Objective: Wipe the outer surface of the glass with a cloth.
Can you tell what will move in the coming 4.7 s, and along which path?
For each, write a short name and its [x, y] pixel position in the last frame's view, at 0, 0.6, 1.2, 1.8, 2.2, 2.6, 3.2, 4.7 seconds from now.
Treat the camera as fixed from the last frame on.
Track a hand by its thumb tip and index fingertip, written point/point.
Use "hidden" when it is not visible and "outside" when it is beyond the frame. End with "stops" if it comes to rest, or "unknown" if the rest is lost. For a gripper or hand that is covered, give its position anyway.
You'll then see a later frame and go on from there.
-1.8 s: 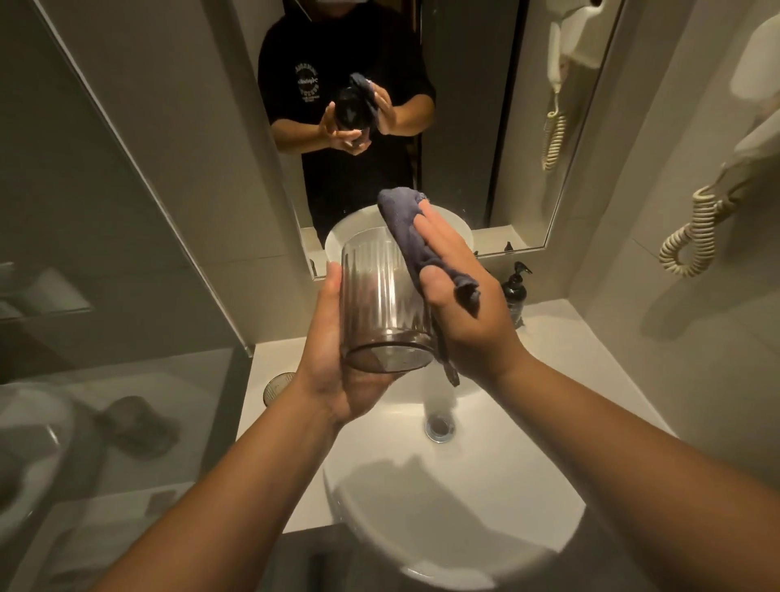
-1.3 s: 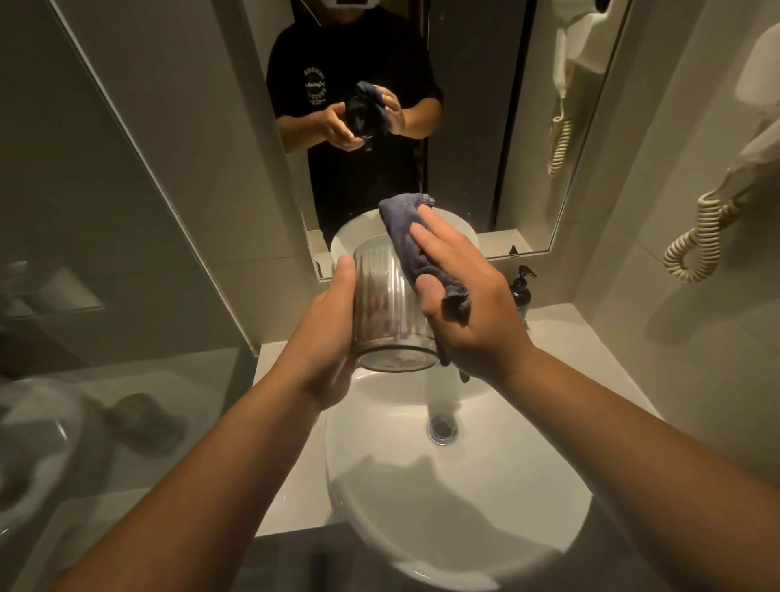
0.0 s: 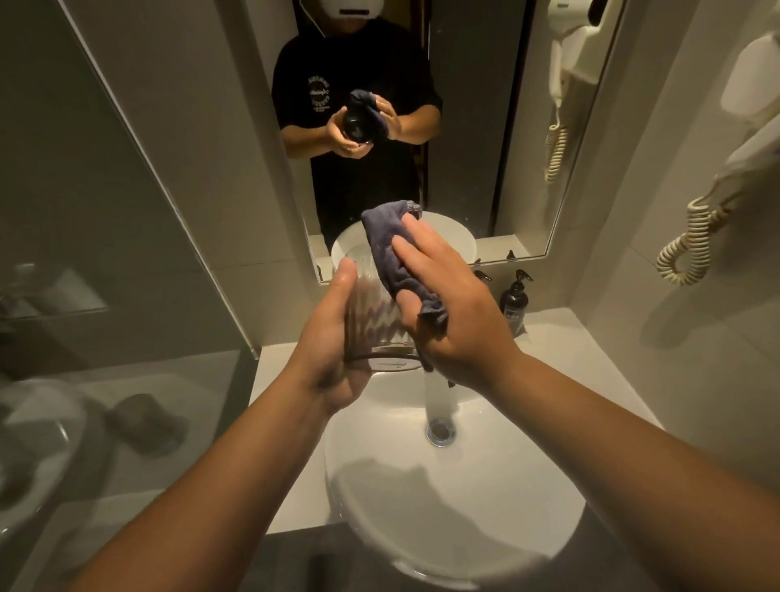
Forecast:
clear fluted glass mug: [378, 311] [383, 301] [358, 285] [327, 274] [347, 276] [341, 270] [342, 274] [375, 493]
dark purple cloth: [392, 250] [409, 256] [429, 331] [368, 274] [374, 307] [462, 312] [385, 269] [458, 561]
left hand: [349, 258]/[395, 267] [368, 265]/[399, 273] [317, 251]/[367, 261] [309, 254]/[373, 262] [306, 257]/[377, 284] [293, 244]/[345, 249] [310, 249]/[367, 258] [394, 504]/[333, 432]
right hand: [401, 288]/[396, 234] [416, 289]/[415, 233] [425, 370]/[415, 326] [363, 338]/[357, 273] [378, 367]/[351, 346] [470, 315]/[447, 283] [392, 321]/[372, 298] [454, 582]/[453, 520]

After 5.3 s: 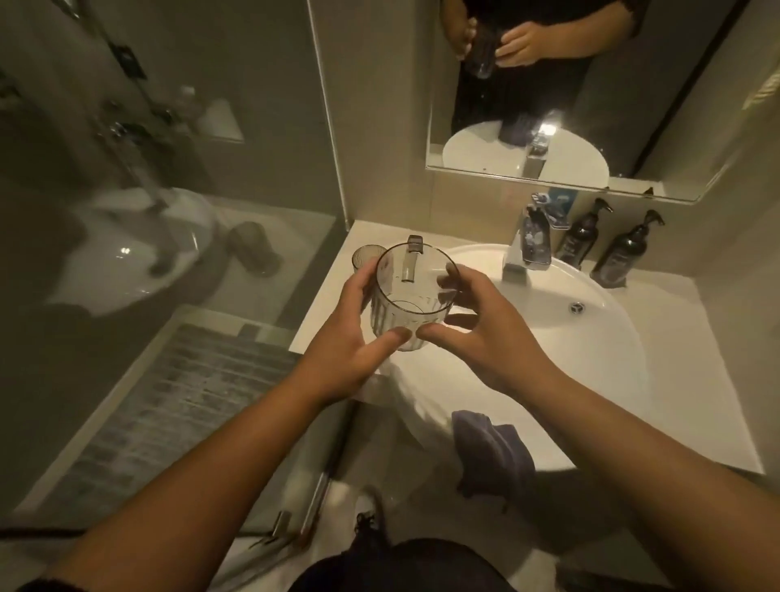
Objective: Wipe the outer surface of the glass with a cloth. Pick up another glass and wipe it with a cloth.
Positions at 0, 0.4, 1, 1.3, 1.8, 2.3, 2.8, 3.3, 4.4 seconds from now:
clear fluted glass mug: [412, 293] [398, 191] [393, 225] stops
smoky finely ribbed glass: [367, 260] [367, 260] [367, 260] [367, 260] [367, 260] [372, 265] [384, 240] [419, 308] [442, 320]
dark purple cloth: [491, 455] [491, 455] [491, 455] [491, 455] [491, 455] [491, 455] [491, 455] [467, 441] [530, 268]
left hand: [410, 330]/[384, 250] [390, 214]/[380, 168] [385, 236]/[382, 210] [387, 233]/[385, 208] [382, 228]/[371, 205] [373, 280]/[362, 247] [391, 267]/[375, 221] [431, 322]/[405, 276] [451, 339]/[449, 282]
right hand: [413, 330]/[436, 265] [397, 214]/[416, 171] [394, 237]/[404, 214] [395, 235]/[409, 215] [395, 238]/[417, 213] [380, 277]/[387, 256] [393, 260]/[396, 232] [459, 500]/[455, 428] [519, 275]/[514, 232]

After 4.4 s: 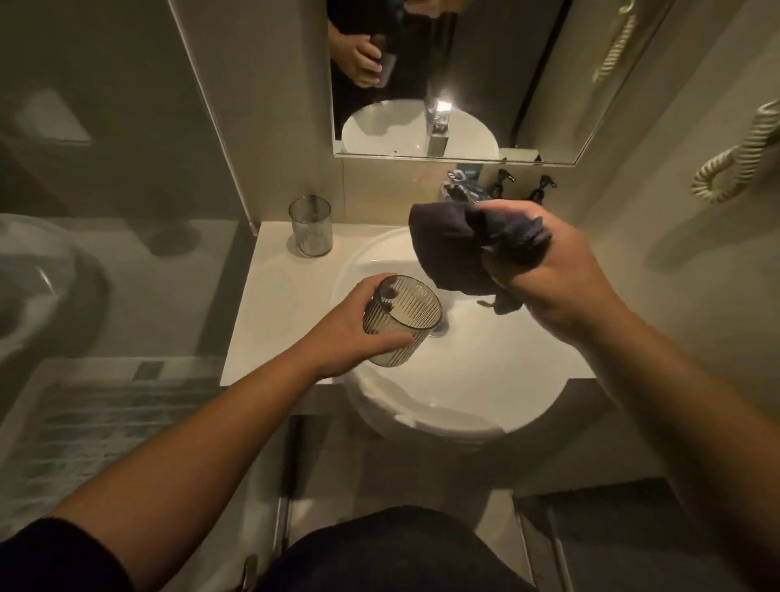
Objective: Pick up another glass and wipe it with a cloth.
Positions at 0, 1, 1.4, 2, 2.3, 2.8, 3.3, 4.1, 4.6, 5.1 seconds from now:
smoky finely ribbed glass: [401, 319] [443, 265] [459, 256] [464, 256] [472, 246] [493, 238] [477, 251] [476, 256] [483, 235] [488, 237]
dark purple cloth: [469, 248] [462, 323] [463, 311] [471, 323] [476, 309] [500, 314] [472, 326] [474, 334] [487, 297] [485, 321]
left hand: [418, 336]/[397, 277] [427, 209]/[451, 227] [430, 195]/[459, 200] [435, 163]/[479, 205] [451, 170]/[486, 187] [467, 160]/[505, 197] [469, 177]/[495, 193] [477, 156]/[501, 199] [468, 160]/[497, 164] [490, 135]/[519, 180]
right hand: [481, 261]/[471, 218] [477, 322]/[466, 316] [455, 307]/[442, 284] [465, 328]/[463, 312] [464, 305]/[450, 268] [499, 286]/[517, 300] [471, 315]/[472, 309] [495, 311]/[505, 314] [467, 294]/[456, 249] [503, 303]/[538, 292]

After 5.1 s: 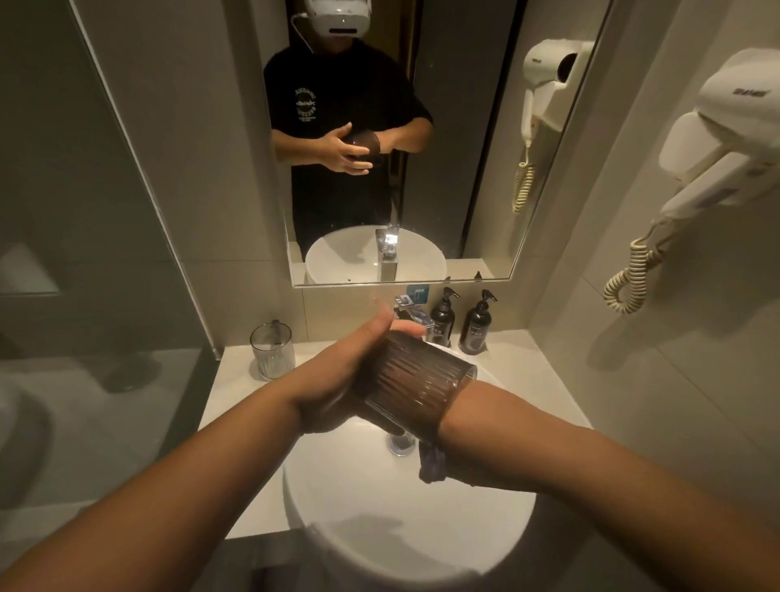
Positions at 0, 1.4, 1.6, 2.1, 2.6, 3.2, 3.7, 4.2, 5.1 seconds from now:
smoky finely ribbed glass: [414, 383] [421, 378] [424, 376] [380, 337] [390, 342] [372, 348] [388, 343] [372, 348] [374, 339]
dark purple cloth: [431, 455] [429, 436] [454, 418] [478, 354] [420, 357] [388, 328] [429, 342] [391, 331] [385, 336]
left hand: [397, 308]/[434, 332] [407, 316]/[429, 328] [403, 328]/[427, 328] [344, 307]/[364, 309] [389, 327]/[396, 334] [355, 290]/[411, 296] [343, 295]/[414, 311] [351, 285]/[408, 295] [358, 287]/[417, 301]
right hand: [433, 451]/[452, 450] [404, 443]/[386, 408] [411, 430]/[389, 374] [490, 345]/[444, 307] [378, 408]/[401, 328] [369, 368]/[383, 297] [433, 321]/[429, 273] [382, 358]/[390, 298] [377, 366]/[386, 308]

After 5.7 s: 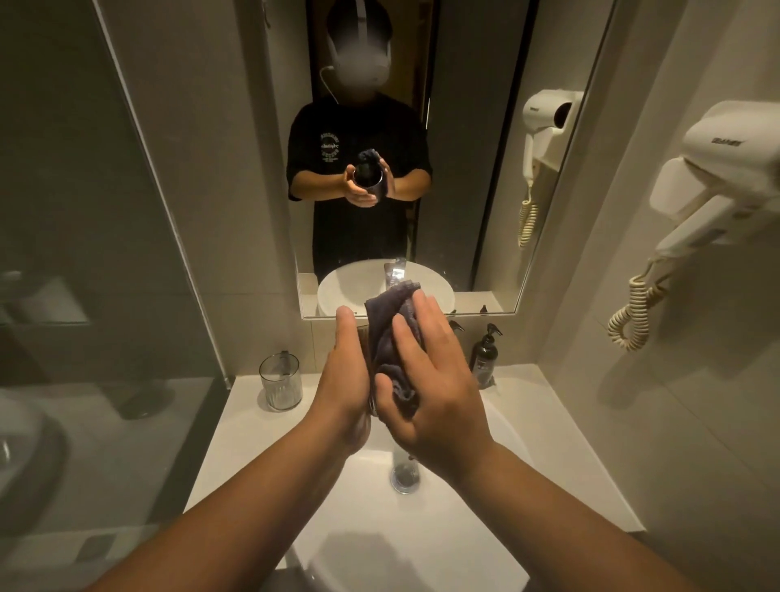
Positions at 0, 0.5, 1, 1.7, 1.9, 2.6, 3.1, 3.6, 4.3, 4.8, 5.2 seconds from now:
smoky finely ribbed glass: [370, 366] [371, 380] [372, 364] [379, 368] [373, 367] [370, 381] [357, 349] [361, 359] [363, 364] [354, 362] [348, 372]
dark purple cloth: [392, 342] [411, 359] [397, 331] [415, 350] [394, 341] [478, 385] [368, 367] [401, 394] [373, 368] [397, 381] [370, 506]
left hand: [345, 308]/[401, 317] [345, 312]/[410, 333] [352, 298]/[406, 307] [346, 300]/[399, 327] [354, 300]/[416, 308] [334, 329]/[379, 361] [345, 324]/[384, 352] [331, 320]/[367, 346] [343, 329]/[381, 358] [332, 328]/[370, 349] [325, 338]/[344, 359]
right hand: [379, 366]/[398, 310] [411, 374]/[417, 311] [381, 361]/[400, 302] [405, 363]/[422, 302] [384, 372]/[401, 312] [480, 343]/[455, 345] [373, 413]/[362, 366] [413, 435]/[392, 417] [400, 413]/[368, 376] [374, 423]/[382, 366] [359, 522]/[347, 484]

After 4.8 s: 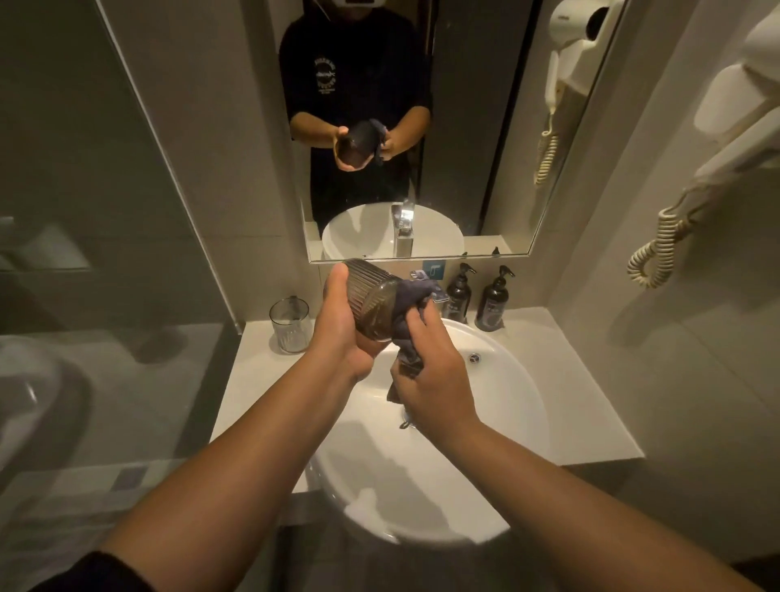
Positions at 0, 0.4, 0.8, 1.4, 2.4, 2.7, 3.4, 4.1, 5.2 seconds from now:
smoky finely ribbed glass: [369, 300] [365, 310] [347, 405] [352, 556] [342, 304] [346, 310] [351, 314] [335, 309] [344, 296]
dark purple cloth: [412, 320] [386, 437] [451, 492] [443, 518] [443, 518] hidden hidden hidden hidden
left hand: [345, 265]/[384, 287] [338, 275]/[358, 298] [348, 388]/[312, 370] [390, 589]/[316, 495] [337, 315]/[323, 288] [344, 315]/[332, 298] [348, 321]/[331, 301] [295, 324]/[274, 306] [288, 332]/[274, 306]
right hand: [392, 359]/[399, 302] [379, 450]/[365, 417] [453, 544]/[451, 519] [428, 587]/[431, 494] [336, 322]/[349, 292] [344, 321]/[349, 297] [349, 321]/[359, 306] [333, 303]/[326, 278] [300, 333]/[294, 296]

